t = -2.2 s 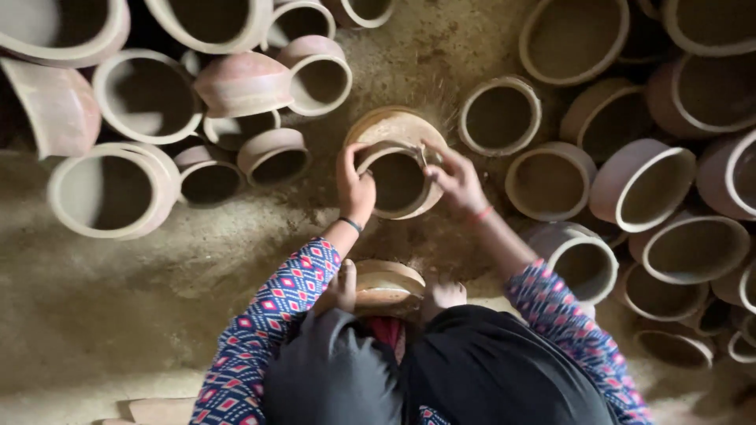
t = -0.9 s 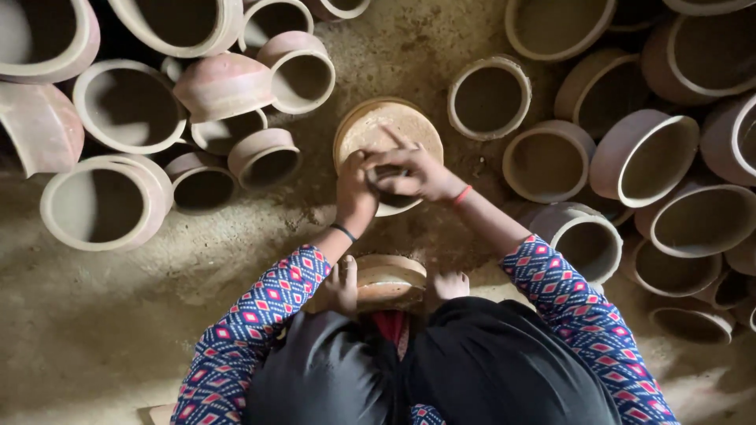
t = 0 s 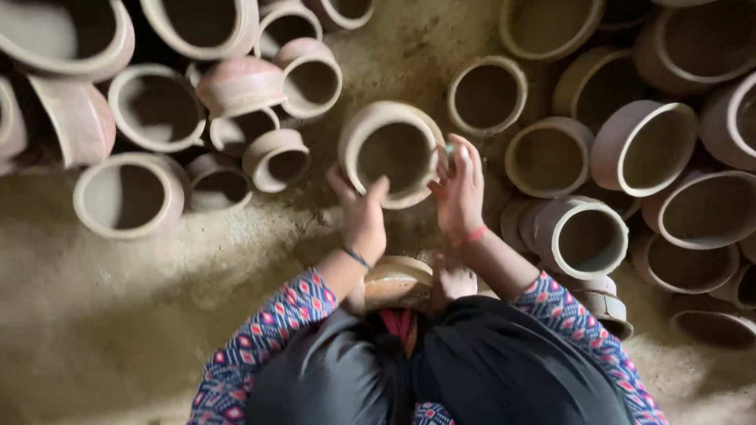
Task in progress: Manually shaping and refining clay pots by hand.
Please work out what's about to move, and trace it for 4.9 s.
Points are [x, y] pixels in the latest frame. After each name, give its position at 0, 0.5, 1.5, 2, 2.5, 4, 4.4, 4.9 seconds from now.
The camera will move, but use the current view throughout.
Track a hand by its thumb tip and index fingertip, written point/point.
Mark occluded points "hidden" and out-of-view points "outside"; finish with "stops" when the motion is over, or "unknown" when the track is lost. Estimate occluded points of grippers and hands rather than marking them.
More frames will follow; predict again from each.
small clay pot: [391, 155] [404, 212] [404, 250] [415, 259] [422, 271] [434, 219] [277, 178] [247, 159]
metal ring scraper: [448, 158] [394, 198] [437, 193] [443, 214] [475, 229] hidden hidden hidden
left hand: [382, 180]/[343, 158] [401, 209]/[384, 166] [393, 230]/[414, 213] [411, 256]/[403, 266] [399, 277]/[392, 269] [342, 194]/[403, 189] [326, 192]/[309, 194] [276, 178]/[275, 178]
right hand: [463, 151]/[453, 138] [381, 228]/[373, 179] [448, 205]/[425, 170] [429, 230]/[429, 198] [479, 260]/[461, 215] [437, 239]/[420, 213] [458, 233]/[438, 209] [488, 227]/[469, 213]

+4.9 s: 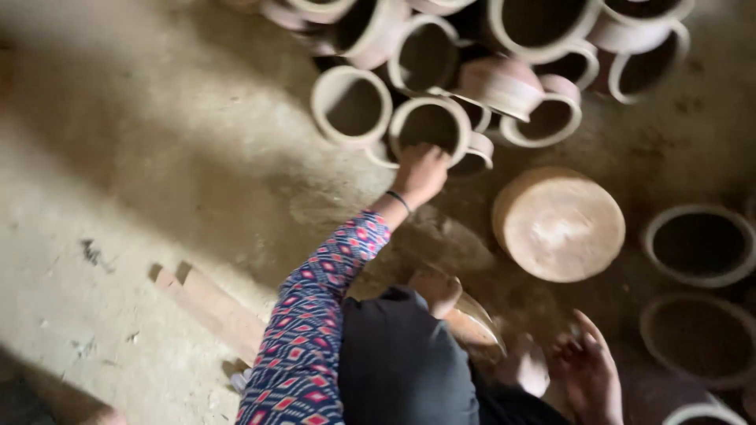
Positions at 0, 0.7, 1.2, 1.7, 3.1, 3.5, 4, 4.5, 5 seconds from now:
small clay pot with rough rim: [699, 246] [699, 246] [685, 233] [718, 230] [564, 251] [581, 243] [555, 240] stops
left hand: [442, 163]/[441, 162] [440, 166]/[432, 142] [481, 324]/[475, 288] [473, 286]/[477, 267] [516, 273]/[515, 271] [536, 276]/[560, 253] [514, 232]/[504, 231] [512, 219]/[507, 230] [512, 242]/[503, 244]
right hand: [589, 338]/[573, 313] [595, 345]/[577, 330] [598, 288]/[628, 273] [685, 256]/[707, 252] [636, 285]/[623, 274] [647, 292]/[635, 283] [541, 315]/[530, 310] [548, 321]/[535, 315] [548, 323]/[536, 317]

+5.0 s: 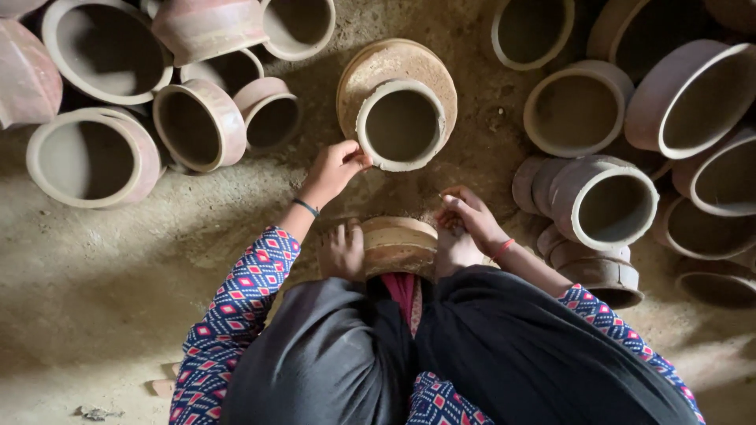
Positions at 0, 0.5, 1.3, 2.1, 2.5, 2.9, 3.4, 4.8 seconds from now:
left hand: [368, 154]/[365, 160] [368, 160]/[372, 162] [379, 165]/[383, 173] [355, 122]/[359, 127] [355, 118]/[360, 133] [361, 119]/[361, 136] [365, 108]/[364, 115] [383, 85]/[386, 98]

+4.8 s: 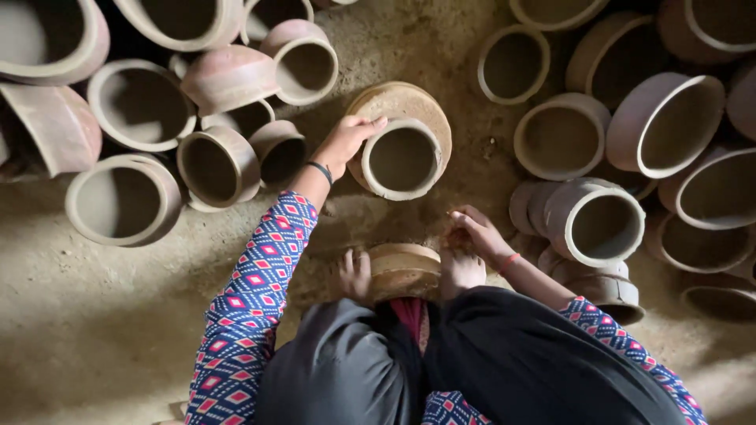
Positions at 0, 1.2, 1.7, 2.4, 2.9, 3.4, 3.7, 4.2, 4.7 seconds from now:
small clay pot with rough rim: [399, 158] [392, 160] [395, 167] [393, 156] [424, 135] [432, 143] [443, 133] [457, 182] [464, 179]
metal ring scraper: hidden hidden hidden [444, 175] [444, 196] [461, 197] [478, 203] [493, 221] [531, 264]
left hand: [383, 119]/[386, 131] [355, 173]/[351, 162] [353, 153]/[354, 155] [381, 128]/[381, 126] [395, 114]/[387, 115] [415, 143]/[405, 136] [452, 180]/[445, 168] [377, 159]/[388, 145] [382, 157]/[426, 135]
right hand: [456, 213]/[449, 217] [399, 86]/[387, 88] [399, 88]/[387, 90] [429, 191]/[447, 156] [435, 208]/[439, 175] [451, 206]/[459, 178] [470, 207]/[474, 186] [519, 243]/[531, 175] [483, 279]/[538, 226]

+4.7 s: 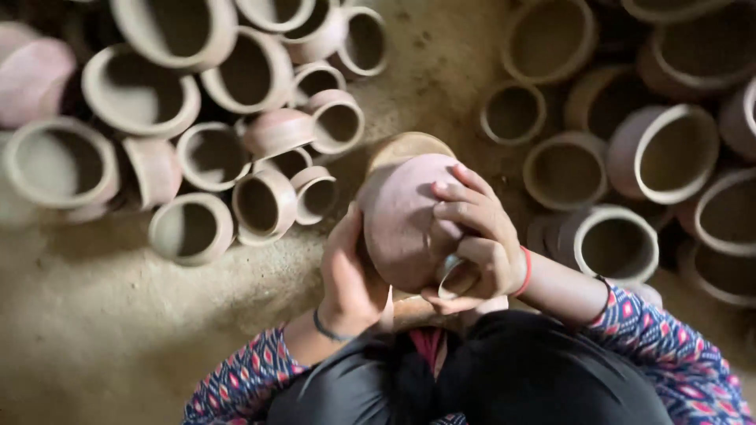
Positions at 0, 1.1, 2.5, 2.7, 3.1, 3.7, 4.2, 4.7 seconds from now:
small clay pot with rough rim: [413, 221] [426, 229] [522, 259] [404, 247] [439, 263] [466, 284] [431, 258] [456, 279]
metal ring scraper: [458, 279] [512, 258] hidden [483, 279] [518, 296] [512, 298] [507, 300] hidden
left hand: [349, 208]/[384, 191] [350, 227]/[385, 206] [513, 348]/[544, 320] [340, 254]/[431, 210] [441, 343]/[478, 286] [471, 345]/[498, 286] [356, 237]/[416, 229] [453, 354]/[469, 324]
right hand: [422, 294]/[459, 246] [506, 294]/[508, 190] [462, 325]/[432, 251] [481, 313]/[484, 244] [492, 329]/[490, 281] [470, 200]/[441, 175] [489, 341]/[480, 263] [471, 213]/[444, 193]

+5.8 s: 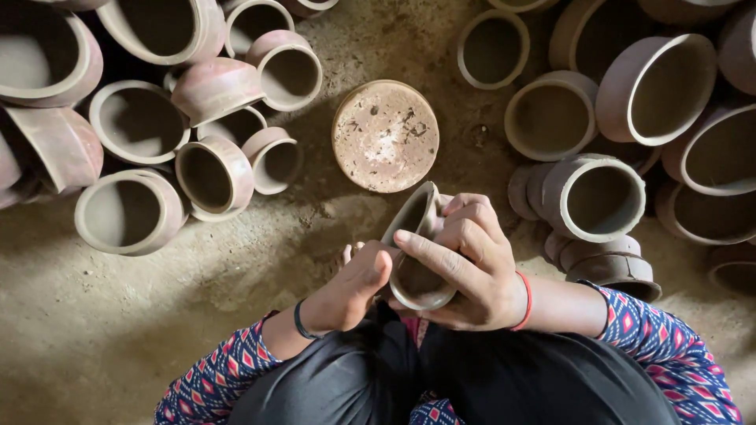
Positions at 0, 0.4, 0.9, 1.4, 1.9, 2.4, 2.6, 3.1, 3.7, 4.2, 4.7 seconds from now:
small clay pot with rough rim: [416, 230] [413, 229] [411, 230] [411, 228] [423, 260] [389, 225] [387, 225] [392, 226] [399, 227] [396, 228] [391, 226]
metal ring scraper: [423, 280] [423, 281] [417, 278] [423, 285] [536, 203] [498, 207] [463, 257] [464, 268] [478, 231] [461, 260] [453, 256]
left hand: [381, 255]/[400, 283] [391, 252]/[381, 288] [387, 252]/[390, 290] [390, 260]/[399, 288] [386, 284]/[406, 283] [426, 297]/[421, 269] [427, 298]/[426, 267] [440, 299]/[425, 265] [435, 286]/[435, 255] [449, 293]/[436, 266] [447, 284]/[438, 259]
right hand: [394, 303]/[404, 235] [394, 297]/[400, 237] [393, 298]/[398, 233] [396, 308]/[396, 241] [560, 198]/[501, 173] [524, 219]/[491, 166] [433, 281]/[443, 229] [435, 281]/[446, 243] [464, 251]/[460, 211] [435, 274]/[440, 240] [428, 269]/[431, 235]

